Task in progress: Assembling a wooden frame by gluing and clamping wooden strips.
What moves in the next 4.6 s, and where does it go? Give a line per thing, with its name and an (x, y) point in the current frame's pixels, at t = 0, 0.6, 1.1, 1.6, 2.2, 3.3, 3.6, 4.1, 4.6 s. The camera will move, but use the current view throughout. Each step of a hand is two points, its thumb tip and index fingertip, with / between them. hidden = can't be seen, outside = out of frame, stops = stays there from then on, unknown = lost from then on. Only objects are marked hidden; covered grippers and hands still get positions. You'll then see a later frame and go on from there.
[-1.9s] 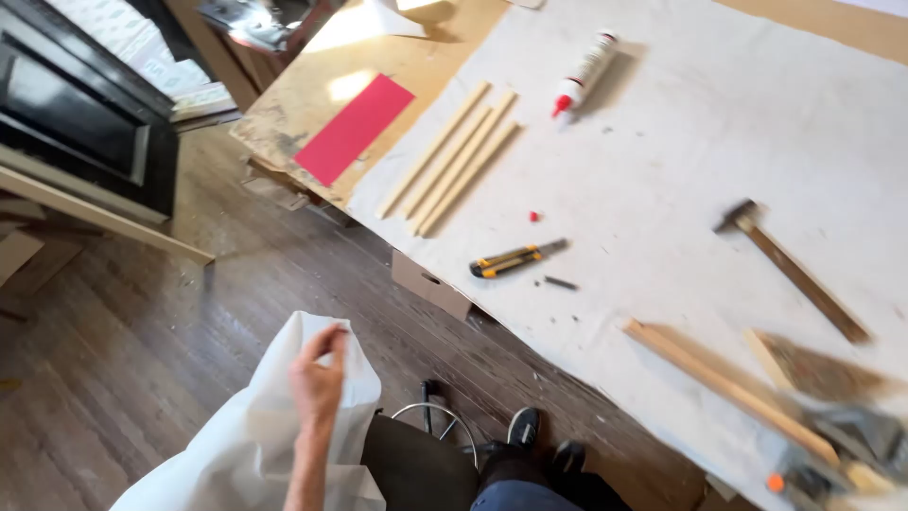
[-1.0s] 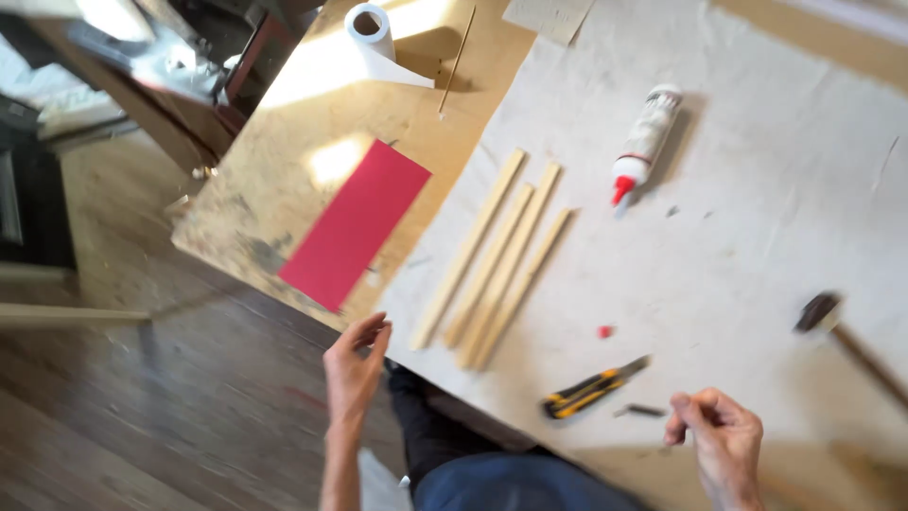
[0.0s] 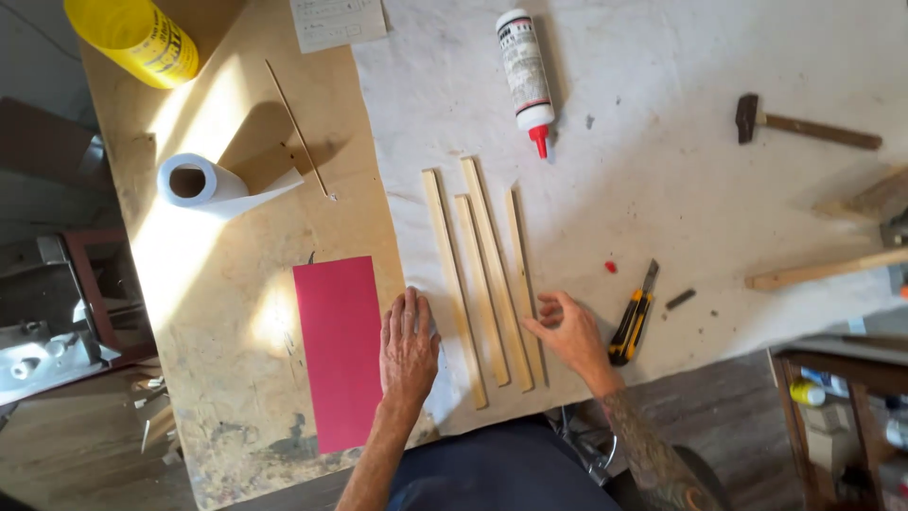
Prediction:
short wooden strip: (522, 281) (494, 326) (390, 382) (405, 371) (320, 337) (420, 381) (425, 382) stops
left hand: (435, 336)/(422, 299) (417, 363)/(428, 345) (393, 409)/(428, 389) (351, 387)/(376, 376) (333, 337)/(344, 318) (439, 393)/(455, 380) (441, 401)/(458, 384) stops
right hand: (523, 324)/(541, 299) (488, 377)/(499, 353) (396, 431)/(398, 405) (411, 421)/(416, 396) (447, 370)/(471, 351) (521, 386)/(520, 374) (524, 381)/(526, 370) stops

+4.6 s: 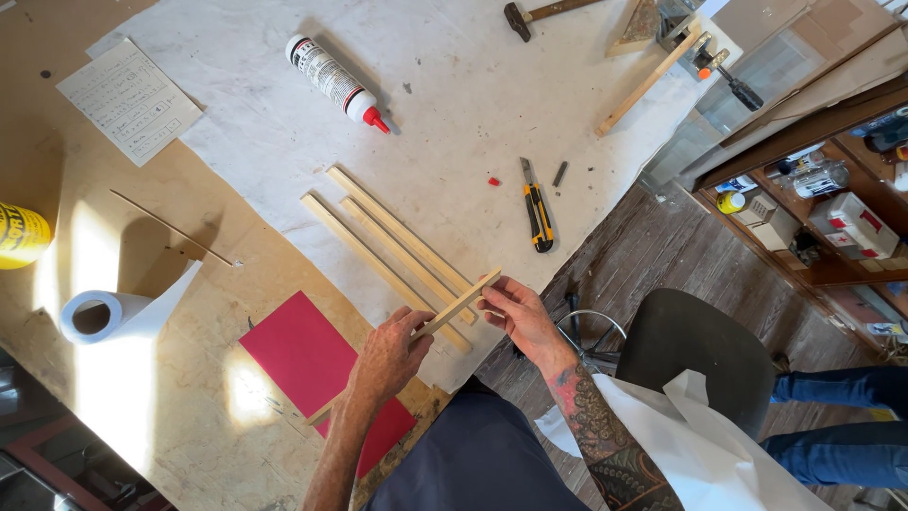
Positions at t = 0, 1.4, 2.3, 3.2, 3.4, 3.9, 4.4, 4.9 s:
short wooden strip: (409, 345) (382, 387) (368, 415) (381, 398) (415, 373) (402, 379) (355, 400) (387, 393)
long wooden strip: (406, 236) (406, 236) (426, 211) (469, 234) (399, 300) (396, 351) (337, 387) (368, 400)
left hand: (428, 342)/(434, 321) (409, 377)/(431, 346) (414, 396)/(426, 372) (429, 383)/(441, 364) (449, 367)/(470, 332) (442, 360)/(450, 326) (384, 354)/(403, 319) (385, 389)/(391, 338)
right hand: (485, 290)/(482, 284) (460, 345)/(446, 339) (434, 252)/(438, 241) (391, 239)/(395, 226) (348, 314)/(344, 297) (368, 366)/(360, 341) (433, 337)/(411, 317) (404, 324)/(399, 315)

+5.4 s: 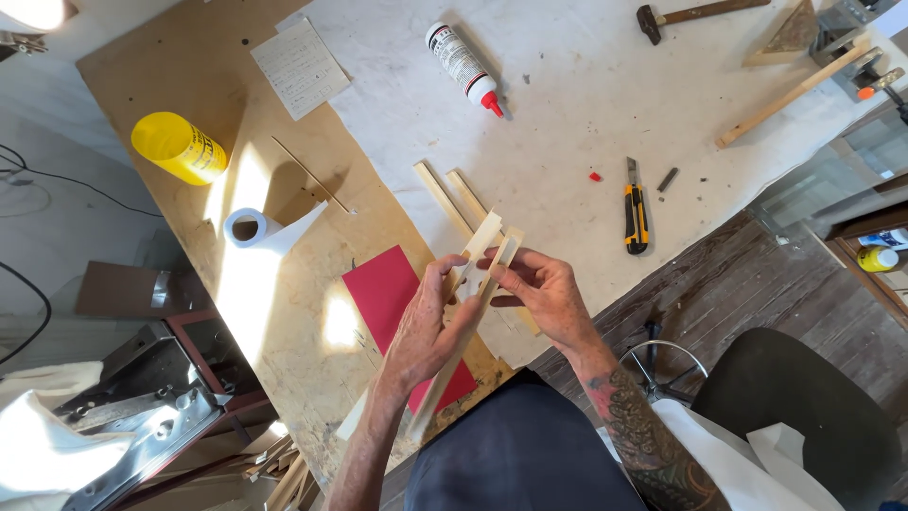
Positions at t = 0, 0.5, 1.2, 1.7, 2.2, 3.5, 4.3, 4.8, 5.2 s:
short wooden strip: (465, 332) (447, 335) (445, 334) (481, 274) (519, 214) (493, 239) (470, 269) (471, 288) (469, 289)
long wooden strip: (420, 325) (420, 336) (415, 337) (453, 276) (495, 205) (461, 237) (445, 270) (453, 285) (453, 284)
white glue bottle with red nozzle: (463, 67) (463, 67) (463, 67) (463, 67) (463, 67) (463, 67) (463, 67) (465, 63) (541, 57)
left hand: (478, 305)/(463, 268) (479, 310)/(476, 269) (478, 310)/(479, 276) (502, 262)/(499, 227) (537, 230)/(532, 186) (543, 199)/(538, 171) (515, 227)/(502, 189) (478, 292)/(468, 257) (491, 269)/(479, 242)
right hand: (486, 266)/(480, 251) (485, 268)/(482, 255) (496, 274)/(504, 276) (519, 212)/(528, 206) (573, 183)/(553, 155) (548, 194)/(555, 181) (553, 211)/(541, 181) (452, 67)/(484, 53) (543, 53)/(525, 53)

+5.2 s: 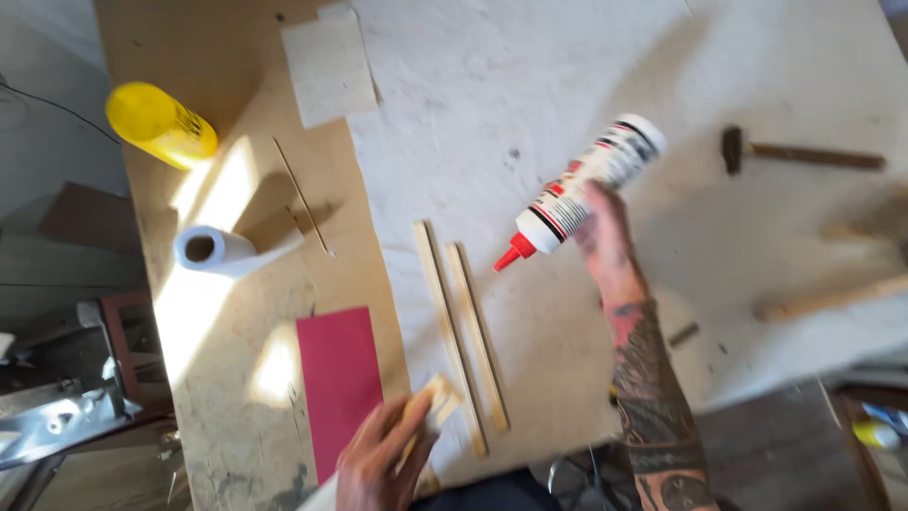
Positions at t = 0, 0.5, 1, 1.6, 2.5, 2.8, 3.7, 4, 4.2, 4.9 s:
short wooden strip: (393, 461) outside outside outside outside outside outside stops
long wooden strip: (377, 447) outside outside outside outside outside outside stops
white glue bottle with red nozzle: (586, 187) outside outside outside outside outside outside outside outside outside
left hand: (431, 434)/(426, 404) outside outside outside outside outside outside outside outside outside
right hand: (589, 185)/(572, 169) outside outside outside outside outside outside outside outside outside

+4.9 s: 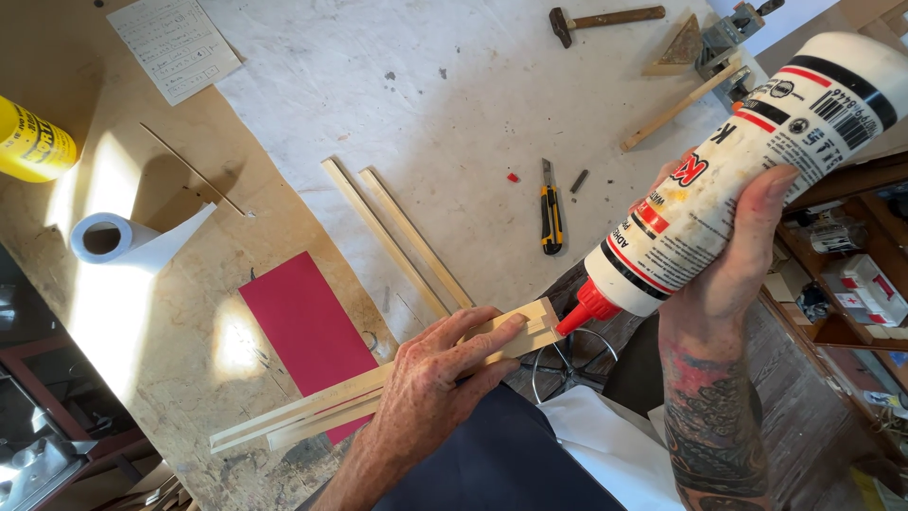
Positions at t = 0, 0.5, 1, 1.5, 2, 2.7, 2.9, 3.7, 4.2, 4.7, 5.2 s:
short wooden strip: (414, 389) (413, 387) (415, 385) (418, 383) (418, 383) (417, 384) (378, 394) (391, 399) (392, 395) (395, 394) (400, 393)
long wooden strip: (379, 375) (378, 371) (380, 370) (383, 368) (383, 368) (382, 370) (341, 388) (355, 387) (355, 382) stops
white glue bottle with red nozzle: (735, 179) (729, 175) (740, 170) (738, 170) (736, 167) (744, 169) (668, 179) (711, 178) (683, 173) (686, 162) (696, 147)
left hand: (511, 358)/(521, 324) (510, 355)/(521, 322) (511, 354)/(520, 320) (513, 352)/(522, 319) (513, 353)/(523, 319) (509, 356)/(516, 318) (467, 358)/(471, 319) (479, 367)/(485, 332) (487, 368)/(496, 331) (488, 368)/(499, 327) (492, 365)/(501, 324)
right hand: (785, 184)/(748, 113) (773, 179)/(744, 118) (793, 182)/(729, 125) (792, 175)/(753, 111) (783, 171)/(756, 107) (799, 181)/(757, 112) (645, 194)/(675, 164) (760, 189)/(664, 155) (719, 172)/(630, 160) (727, 166)/(635, 153) (739, 180)/(657, 139)

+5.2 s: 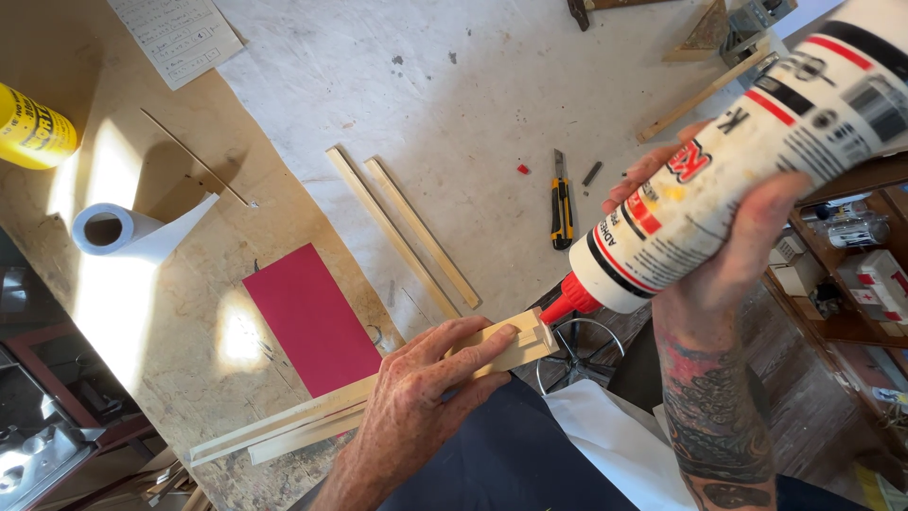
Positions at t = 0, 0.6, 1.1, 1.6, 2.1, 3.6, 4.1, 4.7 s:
short wooden strip: (404, 402) (379, 388) (361, 386) (382, 381) (390, 402) (394, 407) (398, 407) (388, 408)
long wooden strip: (365, 387) (339, 382) (328, 377) (349, 366) (355, 382) (360, 384) (364, 383) (345, 389)
white glue bottle with red nozzle: (738, 159) (523, 142) (467, 141) (478, 134) stops
left hand: (500, 373)/(511, 332) (468, 349)/(467, 309) (441, 341)/(431, 291) (461, 354)/(465, 309) (471, 381)/(480, 337) (484, 394)/(489, 341) (487, 395)/(492, 343) (485, 377)/(486, 334)
right hand: (785, 197)/(688, 142) (508, 150)/(516, 137) (459, 166)/(484, 128) (516, 215)/(496, 199) (554, 340)/(509, 307) (613, 364)/(522, 315) (647, 355)/(549, 345) (649, 396)/(546, 325)

